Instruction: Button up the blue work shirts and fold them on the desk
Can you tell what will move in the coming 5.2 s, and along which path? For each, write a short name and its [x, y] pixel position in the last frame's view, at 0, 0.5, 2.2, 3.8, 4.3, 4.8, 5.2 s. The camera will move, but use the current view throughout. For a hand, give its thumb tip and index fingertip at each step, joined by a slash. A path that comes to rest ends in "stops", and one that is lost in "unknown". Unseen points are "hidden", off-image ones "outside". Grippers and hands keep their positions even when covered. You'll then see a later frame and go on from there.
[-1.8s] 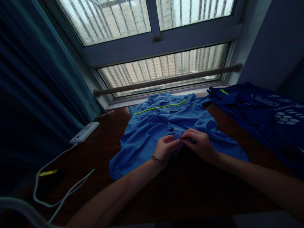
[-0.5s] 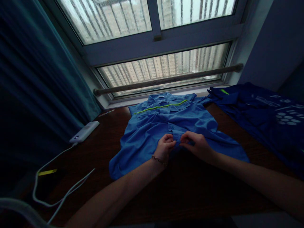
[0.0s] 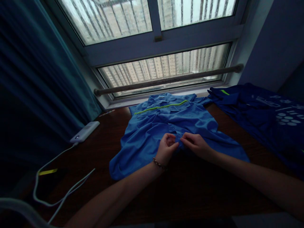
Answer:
light blue work shirt with neon stripe: [166, 129] [168, 128] hidden [171, 142] stops
left hand: [182, 143]/[175, 138] [181, 148]/[181, 141] unknown

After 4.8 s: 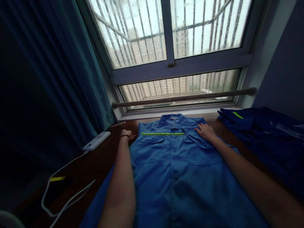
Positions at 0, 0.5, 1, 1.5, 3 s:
left hand: [133, 125]/[132, 126] [144, 133]/[141, 135] [141, 126]/[141, 126] [139, 127]/[136, 128] [149, 132]/[143, 130]

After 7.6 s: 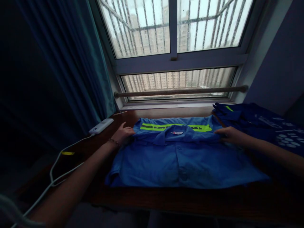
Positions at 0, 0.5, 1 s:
left hand: [133, 138]/[136, 137] [110, 180]/[127, 173] [121, 176]/[127, 175]

